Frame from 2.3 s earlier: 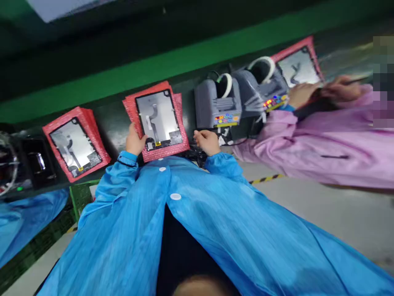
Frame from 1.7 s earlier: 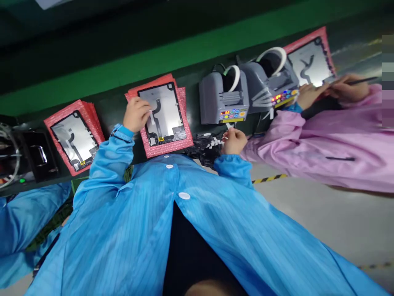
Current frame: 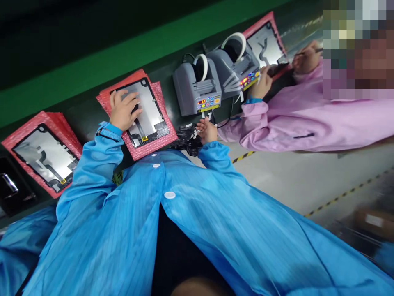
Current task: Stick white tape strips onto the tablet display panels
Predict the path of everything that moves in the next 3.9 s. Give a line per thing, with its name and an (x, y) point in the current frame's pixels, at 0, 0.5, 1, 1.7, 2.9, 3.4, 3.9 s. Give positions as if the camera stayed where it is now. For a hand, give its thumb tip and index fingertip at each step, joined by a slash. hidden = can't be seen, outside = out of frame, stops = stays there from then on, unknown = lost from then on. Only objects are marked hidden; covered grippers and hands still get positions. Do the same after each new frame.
white tape strip: (203, 116) (215, 116) (216, 112) (174, 92) (164, 97) (159, 107) (157, 108)
white tape strip: hidden hidden (202, 114) (162, 113) (159, 114) hidden hidden
left hand: (144, 111)/(142, 103) (151, 113)/(150, 107) (162, 114)/(160, 109) (157, 113)/(154, 118) (154, 116)/(153, 118) (152, 105)/(151, 108) (150, 109)/(151, 112)
right hand: (201, 115)/(199, 124) (211, 118)/(211, 121) (203, 114)/(213, 118) (162, 111)/(174, 99) (155, 112)/(167, 101) (157, 101)/(163, 109) (154, 108)/(160, 108)

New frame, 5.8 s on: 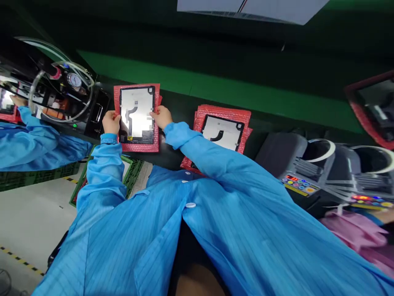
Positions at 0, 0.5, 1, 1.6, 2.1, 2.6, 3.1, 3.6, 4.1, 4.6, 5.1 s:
white tape strip: (208, 132) (180, 124) (153, 116) stops
white tape strip: (207, 136) (179, 127) (153, 119) stops
white tape strip: hidden (283, 187) (286, 185) (229, 132) (222, 131) (225, 133) hidden hidden hidden hidden hidden
white tape strip: hidden hidden hidden hidden hidden hidden (289, 185) (309, 196) (315, 193) (284, 152) (271, 143)
white tape strip: hidden hidden hidden hidden hidden hidden hidden (289, 185) (278, 180) (251, 152) (243, 149)
left hand: (118, 116)/(118, 113) (186, 129)/(189, 123) (219, 131)/(219, 129) (216, 145)/(220, 138) (215, 146)/(221, 138) (218, 143)/(224, 132) (230, 160)/(239, 149) (239, 151)/(241, 143) (258, 164)/(257, 157) (249, 149)/(239, 147) (238, 145)/(233, 145)
right hand: (148, 113)/(152, 113) (236, 172)/(235, 176) (288, 184)/(283, 190) (230, 128)/(236, 130) (223, 129)/(227, 134) (238, 145)/(242, 160) (288, 181)/(281, 187) (300, 189)/(300, 196) (277, 182)/(303, 191) (252, 156)/(278, 156) (243, 148)/(264, 146)

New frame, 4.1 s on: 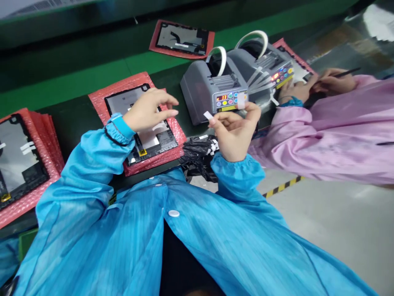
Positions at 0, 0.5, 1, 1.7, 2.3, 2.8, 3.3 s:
white tape strip: (241, 100) (186, 83) (176, 89) (172, 95) (163, 109) (160, 112) (161, 113)
white tape strip: (209, 116) (165, 108) (163, 113) (162, 118) hidden hidden hidden
left hand: (178, 113)/(175, 109) (162, 107)/(155, 113) (157, 113)/(155, 117) (157, 118)/(154, 122) (158, 106)/(154, 110) (155, 110)/(152, 114) (155, 113)/(152, 117)
right hand: (208, 117)/(234, 109) (166, 109)/(187, 93) (162, 112)/(174, 97) (161, 118)/(170, 102) (158, 105)/(168, 112) (157, 109)/(165, 111) (159, 113)/(163, 113)

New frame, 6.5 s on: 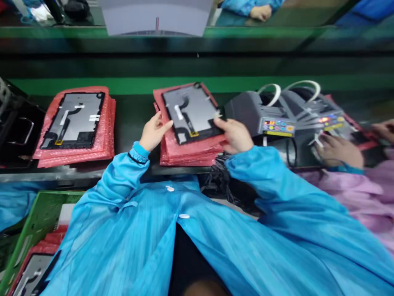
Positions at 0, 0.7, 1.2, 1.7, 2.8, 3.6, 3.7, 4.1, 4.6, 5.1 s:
tablet display panel on red bubble wrap: (191, 113) (193, 123) stops
white tape strip: hidden (273, 140) (193, 109) (189, 113) hidden hidden hidden hidden hidden hidden
white tape strip: hidden hidden hidden hidden (287, 145) (296, 116) (275, 103) (246, 96) (227, 101) (222, 106)
white tape strip: hidden hidden hidden hidden hidden (257, 130) (242, 123) (222, 116) (211, 121) (209, 124)
left hand: (171, 120)/(167, 113) (186, 109)/(181, 110) (186, 126)/(187, 119) (186, 125)/(189, 116) (205, 122)/(211, 110) (238, 119)/(228, 116) (238, 122)/(227, 120) (219, 115)/(208, 120) (211, 119)/(202, 121) (208, 123)/(200, 124)
right hand: (210, 116)/(215, 122) (270, 136)/(268, 147) (192, 107)/(199, 111) (188, 112)/(190, 115) (286, 145)/(278, 152) (255, 129)/(282, 128) (236, 123)/(264, 117) (220, 115)/(243, 107) (211, 122)/(226, 109) (205, 122)/(218, 113)

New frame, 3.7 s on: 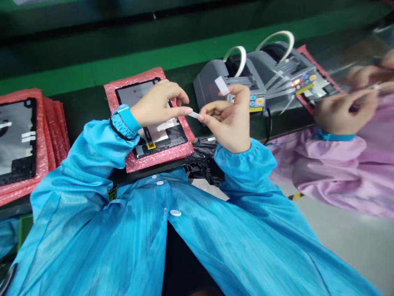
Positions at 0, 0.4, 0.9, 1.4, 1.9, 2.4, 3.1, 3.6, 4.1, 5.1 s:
tablet display panel on red bubble wrap: (151, 118) (151, 118) (151, 118) (151, 118) (151, 118) (151, 118) (151, 118) (150, 119) (150, 118) (8, 143)
white tape strip: hidden hidden hidden hidden hidden hidden hidden hidden (143, 102) (1, 126)
white tape strip: (222, 85) (195, 80) (183, 85) (180, 90) (174, 100) (171, 104) (170, 107) (167, 110) (167, 105) (27, 131)
white tape strip: (194, 114) (176, 108) (171, 112) (172, 114) hidden hidden hidden (169, 114) (169, 110) (27, 135)
left hand: (192, 112)/(184, 109) (174, 104)/(166, 110) (172, 107)/(164, 110) (172, 111)/(164, 113) (169, 92)/(165, 98) (164, 101)/(162, 106) (165, 105)/(161, 110) (156, 106)/(155, 101) (119, 119)/(119, 128) outside
right hand: (189, 114)/(218, 100) (173, 105)/(197, 91) (173, 110)/(184, 93) (167, 111)/(179, 97) (176, 93)/(178, 104) (168, 100)/(176, 104) (170, 108)/(173, 110) (169, 103)/(178, 108) (166, 103)/(172, 105) (60, 163)/(55, 148)

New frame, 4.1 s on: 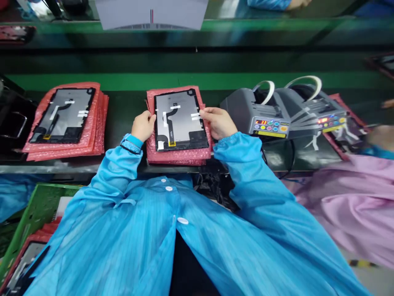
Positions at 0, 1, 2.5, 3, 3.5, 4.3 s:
tablet display panel on red bubble wrap: (180, 120) (65, 113) stops
white tape strip: (175, 107) (65, 99) stops
white tape strip: (196, 114) (81, 107) stops
white tape strip: (196, 118) (81, 110) stops
left hand: (151, 116)/(150, 123) (40, 109)/(30, 104) (170, 122)/(175, 114) (171, 123)/(175, 110) (179, 119)/(180, 110) (208, 145)/(207, 139)
right hand: (195, 111)/(201, 115) (103, 134)/(103, 122) (176, 105)/(176, 109) (177, 106)/(176, 111) (215, 127)/(219, 143) (277, 146)/(272, 153)

